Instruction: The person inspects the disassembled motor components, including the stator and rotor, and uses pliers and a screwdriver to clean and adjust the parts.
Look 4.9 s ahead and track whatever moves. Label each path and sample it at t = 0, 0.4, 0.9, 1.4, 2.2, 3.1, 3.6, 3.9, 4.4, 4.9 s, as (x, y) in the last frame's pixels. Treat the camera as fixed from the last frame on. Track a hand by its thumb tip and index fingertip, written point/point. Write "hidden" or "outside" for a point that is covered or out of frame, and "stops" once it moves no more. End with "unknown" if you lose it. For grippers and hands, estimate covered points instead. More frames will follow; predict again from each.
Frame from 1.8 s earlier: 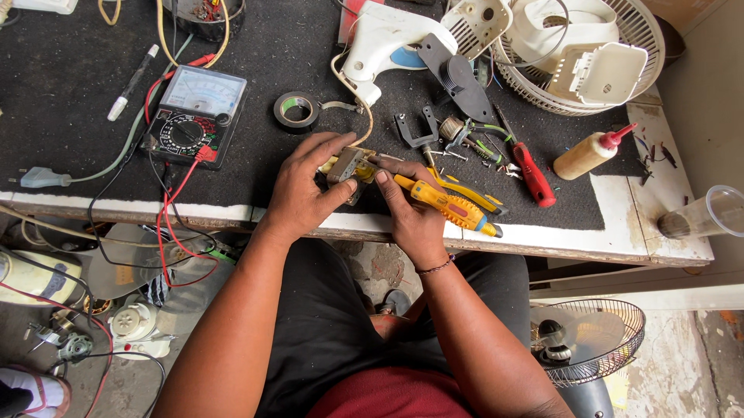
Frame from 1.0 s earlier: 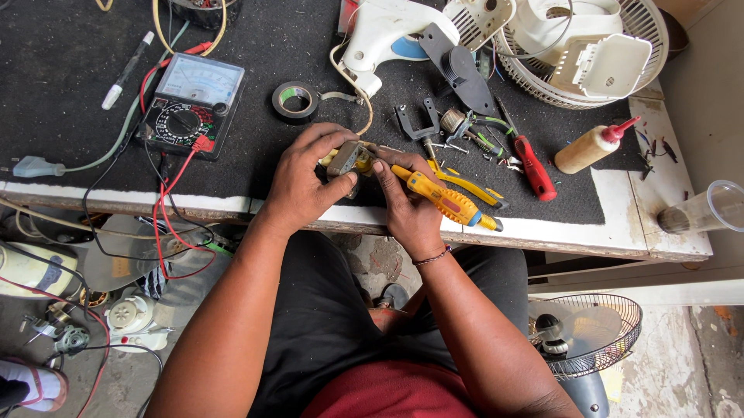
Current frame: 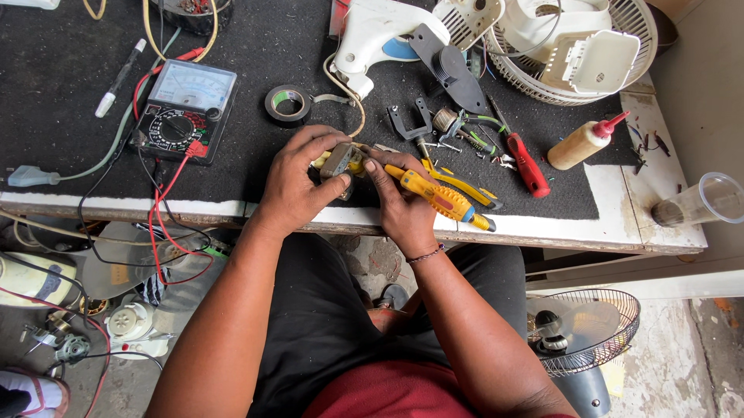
motor stator with yellow coil and cream lead: (339, 161) (340, 161) (339, 161) (339, 161) (341, 163) (349, 167) (357, 176) stops
yellow-handled screwdriver: (429, 192) (428, 192) (431, 190) (427, 195) (452, 123) (455, 148) stops
cream plastic gearbox with rotor: (320, 161) (320, 161) (320, 161) (320, 161) (322, 162) (318, 156) (316, 160) (326, 159) (325, 160) (302, 135)
left hand: (345, 178)/(349, 138) (346, 180)/(350, 139) (344, 180)/(348, 139) (345, 181)/(348, 139) (346, 184)/(348, 139) (339, 185)/(336, 125) (314, 176)/(331, 143) (329, 173)/(341, 144) (337, 173)/(338, 144) (315, 146)/(313, 119)
right hand: (367, 160)/(370, 158) (366, 161)/(369, 159) (366, 162)/(370, 161) (364, 165)/(367, 163) (476, 158)/(484, 158) (333, 204)/(355, 140) (337, 203)/(366, 147) (335, 202)/(367, 149) (337, 196)/(369, 145) (337, 197)/(371, 144)

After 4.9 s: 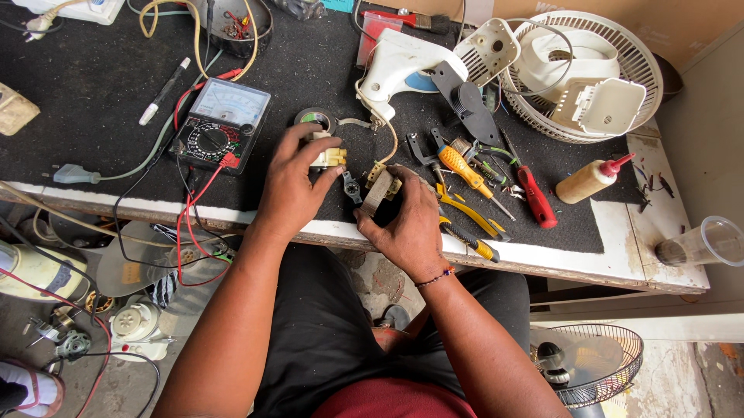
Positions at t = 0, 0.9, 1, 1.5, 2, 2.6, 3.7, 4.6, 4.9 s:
motor stator with yellow coil and cream lead: (379, 193) (379, 192) (379, 191) (379, 190) (380, 189) (381, 189) (398, 192) (392, 205) (388, 204)
cream plastic gearbox with rotor: (327, 154) (317, 156) (316, 157) stops
small metal bearing bracket: (351, 188) (359, 192) (360, 187) (367, 151) (405, 179) (469, 139) hidden hidden hidden
left hand: (339, 165)/(340, 141) (351, 187)/(355, 177) (352, 183)/(355, 175) (348, 161)/(353, 151) (393, 181)/(400, 171) (353, 168)/(363, 139) (324, 173)/(338, 142) (385, 210)/(381, 178) (381, 213)/(380, 177)
right hand: (356, 214)/(391, 167) (355, 215)/(389, 167) (355, 213)/(390, 166) (359, 215)/(388, 164) (399, 193)/(406, 166) (468, 141)/(470, 137) (390, 223)/(412, 170) (383, 240)/(402, 187) (380, 237)/(405, 176)

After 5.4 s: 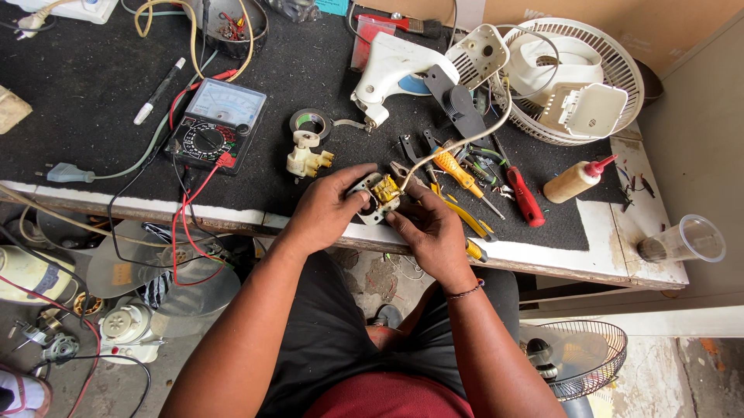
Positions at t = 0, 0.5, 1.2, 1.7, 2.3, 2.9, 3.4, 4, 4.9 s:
left hand: (364, 194)/(377, 164) (368, 188)/(385, 162) (365, 190)/(379, 163) (379, 200)/(379, 168) (383, 197)/(380, 167) (376, 189)/(381, 165) stops
right hand: (389, 217)/(402, 180) (388, 214)/(398, 190) (388, 218)/(397, 194) (389, 218)/(402, 197) (389, 218)/(400, 197) (395, 212)/(402, 203) (394, 209)/(397, 199) (519, 204)/(524, 192) (440, 215)/(440, 203)

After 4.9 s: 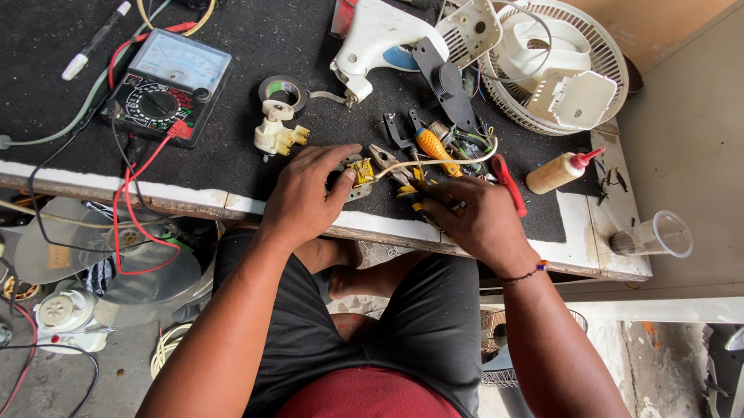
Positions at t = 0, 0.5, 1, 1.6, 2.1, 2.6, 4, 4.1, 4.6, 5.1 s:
green and black handled cutting pliers: (467, 145) (467, 145) (467, 145) (467, 151) (480, 138) (536, 79) (420, 199) (425, 194) (420, 180) (436, 191)
left hand: (351, 171)/(362, 146) (354, 174)/(365, 150) (358, 178)/(367, 153) (358, 178)/(371, 153) (358, 177)/(371, 151) (359, 176)/(366, 151) (363, 191)/(360, 156) (364, 189)/(360, 158) (367, 193)/(367, 160) (368, 194)/(367, 158)
right hand: (424, 204)/(424, 191) (468, 148)/(465, 140) (477, 120)/(469, 115) (474, 141)/(467, 129) (487, 139)/(493, 123) (525, 87)/(528, 72) (409, 197)/(402, 174) (426, 198)/(402, 171) (418, 198)/(411, 166) (431, 196)/(433, 155)

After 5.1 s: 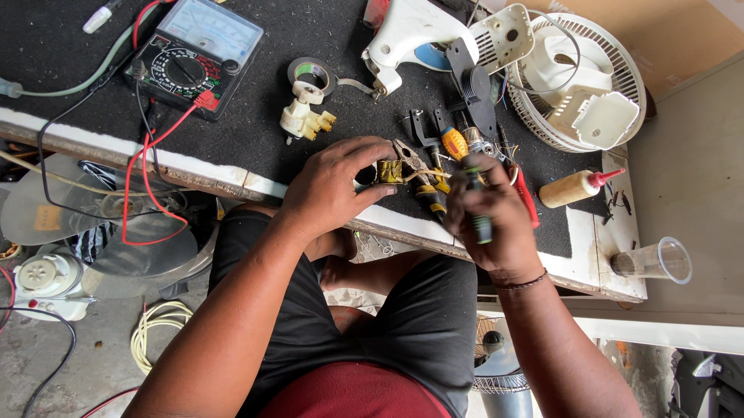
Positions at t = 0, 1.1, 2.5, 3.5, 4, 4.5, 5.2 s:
green and black handled cutting pliers: (475, 195) (419, 177) stops
right hand: (462, 200)/(467, 159) (427, 185)/(420, 138) (432, 182)/(417, 131) (432, 178)/(418, 131) (427, 179)/(418, 134) (429, 171)/(414, 127) (419, 163)/(406, 133)

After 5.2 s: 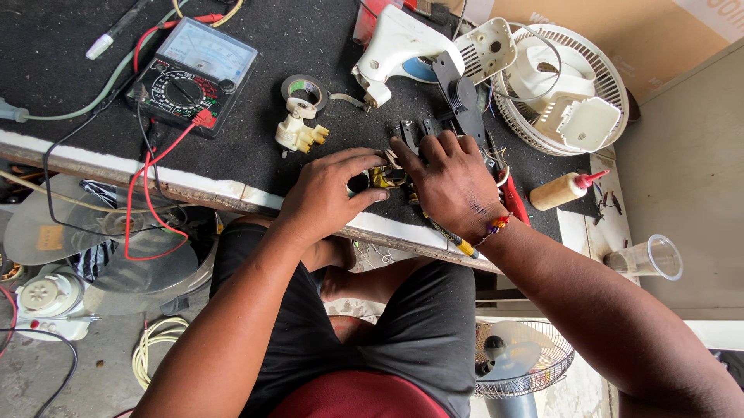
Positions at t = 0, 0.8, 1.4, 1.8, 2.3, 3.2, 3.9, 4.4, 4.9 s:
green and black handled cutting pliers: (410, 181) (441, 161) (434, 181) (462, 176) (476, 181) (484, 200) stops
left hand: (386, 192)/(385, 161) (385, 191)/(389, 157) (383, 207)/(393, 150) (383, 186)/(386, 154) (375, 170)/(387, 161) (362, 157)/(369, 119) (375, 204)/(380, 136) (377, 205)/(384, 136) (376, 203)/(384, 148)
right hand: (409, 170)/(396, 142) (429, 165)/(432, 146) (414, 179)/(427, 169) (446, 187)/(459, 152) (462, 194)/(475, 165) (366, 160)/(365, 161) (479, 131)/(480, 120) (432, 181)/(430, 160) (381, 191)/(388, 169)

